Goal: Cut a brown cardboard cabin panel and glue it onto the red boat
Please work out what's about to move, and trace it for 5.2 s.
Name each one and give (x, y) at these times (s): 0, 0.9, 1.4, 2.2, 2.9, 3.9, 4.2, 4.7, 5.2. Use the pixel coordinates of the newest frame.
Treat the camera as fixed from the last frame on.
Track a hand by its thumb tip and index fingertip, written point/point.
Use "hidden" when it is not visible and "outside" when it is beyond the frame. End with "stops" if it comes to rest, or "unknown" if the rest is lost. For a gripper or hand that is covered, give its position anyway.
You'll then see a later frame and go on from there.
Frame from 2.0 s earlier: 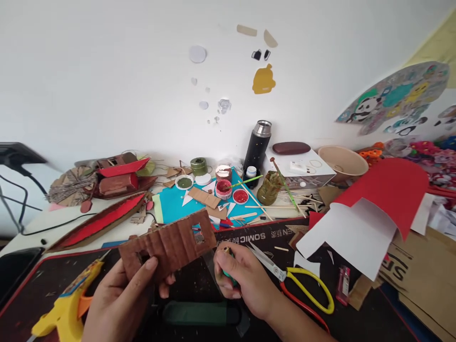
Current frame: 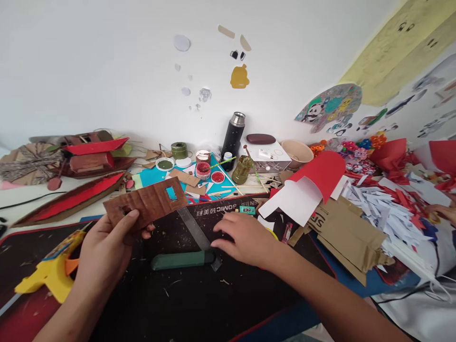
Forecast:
brown cardboard panel with two windows: (146, 203) (131, 203) (143, 204) (149, 206) (149, 207) (155, 210) stops
dark green utility knife: (182, 259) (186, 254) (203, 217) (203, 218) (208, 216) (205, 219) stops
left hand: (145, 210)/(140, 208) (127, 208)/(125, 206) (139, 210)/(138, 211) (146, 212)/(142, 220) (147, 213)/(142, 223) (152, 216)/(147, 229) stops
right hand: (212, 244)/(215, 233) (199, 262)/(202, 254) (211, 218)/(213, 233) (209, 222)/(201, 220) (213, 222)/(207, 218) (210, 226)/(207, 224) stops

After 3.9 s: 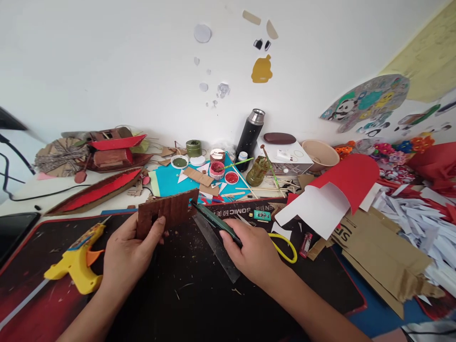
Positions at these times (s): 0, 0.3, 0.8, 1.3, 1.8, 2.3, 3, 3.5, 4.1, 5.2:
left hand: (165, 216)/(160, 228) (164, 216)/(159, 228) (166, 218)/(160, 229) (167, 218)/(161, 228) (165, 217)/(160, 227) (166, 217)/(161, 227) (167, 217)/(162, 226) (166, 216)/(160, 226) (161, 210)/(156, 212) (161, 213)/(154, 216)

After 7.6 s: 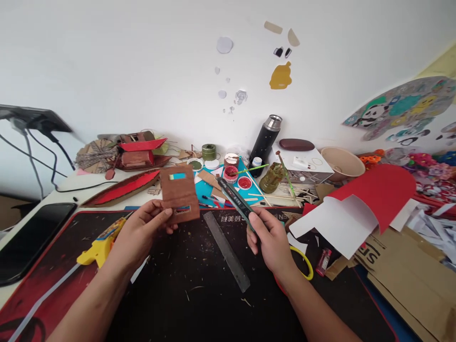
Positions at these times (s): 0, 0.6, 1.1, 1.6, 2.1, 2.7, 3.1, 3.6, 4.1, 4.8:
dark green utility knife: (238, 202) (226, 231) (220, 232) (214, 232) (214, 233) (212, 234) stops
left hand: (177, 210)/(173, 209) (180, 211)/(167, 213) (185, 219)/(172, 219) (184, 218)/(173, 219) (182, 217)/(173, 219) (180, 216)/(171, 217) (181, 216)/(172, 217) stops
right hand: (249, 213)/(242, 218) (228, 239)/(224, 233) (223, 235)/(220, 242) (219, 238)/(217, 248) (218, 237)/(218, 247) (216, 239)/(216, 250) stops

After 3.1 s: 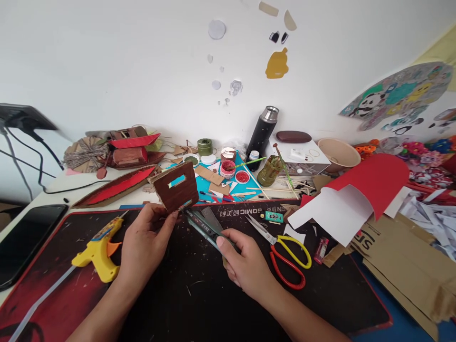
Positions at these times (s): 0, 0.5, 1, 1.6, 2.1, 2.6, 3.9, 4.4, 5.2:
brown cardboard panel with two windows: (177, 189) (173, 189) (176, 190) (174, 189) (173, 186) (183, 190) (184, 190) (170, 189) (203, 217)
dark green utility knife: (209, 231) (212, 228) (211, 229) (210, 230) (214, 227) (212, 229) (212, 233) (221, 227) hidden
left hand: (178, 213)/(169, 215) (179, 212)/(168, 215) (181, 213)/(170, 214) (181, 212)/(168, 214) (178, 211)/(166, 212) (180, 215)/(170, 216) (176, 213)/(167, 213) (169, 207)/(162, 208) (186, 223)/(185, 222)
right hand: (214, 234)/(215, 244) (216, 233)/(216, 243) (215, 234)/(216, 245) (214, 235)/(215, 245) (219, 234)/(217, 243) (216, 236)/(215, 244) (218, 237)/(219, 247) (229, 234)/(224, 227) (229, 211)/(224, 209)

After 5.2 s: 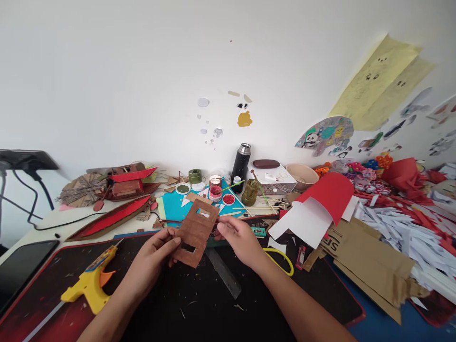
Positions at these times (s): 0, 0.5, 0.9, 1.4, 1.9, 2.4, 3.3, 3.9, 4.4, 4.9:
brown cardboard panel with two windows: (196, 232) (202, 233) (206, 234) (173, 210) (177, 213) (191, 224) (194, 236) (200, 224) (194, 233) (191, 233)
dark green utility knife: hidden hidden hidden (212, 243) (205, 246) (226, 238) (260, 225) stops
left hand: (183, 236)/(180, 239) (191, 243)/(192, 239) (199, 247)/(198, 246) (169, 225)/(167, 220) (174, 227)/(171, 221) (184, 234)/(182, 233) (180, 233)/(181, 229) (185, 229)/(181, 231) (180, 228)/(180, 229) (184, 231)/(183, 231)
right hand: (217, 223)/(214, 224) (222, 210)/(220, 221) (225, 213)/(222, 223) (205, 251)/(207, 234) (204, 253)/(205, 241) (240, 228)/(238, 221) (214, 215)/(212, 223) (218, 221)/(216, 228) (214, 228)/(214, 233) (213, 229)/(210, 234)

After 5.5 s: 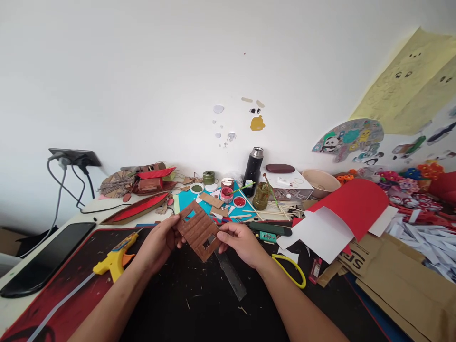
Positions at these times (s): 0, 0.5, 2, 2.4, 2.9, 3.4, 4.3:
brown cardboard panel with two windows: (199, 230) (199, 233) (206, 239) stops
left hand: (182, 215)/(184, 222) (184, 218)/(182, 226) (199, 234)/(195, 237) (198, 232)/(196, 237) (200, 233)/(197, 237) (199, 232)/(195, 238) (197, 228)/(193, 236)

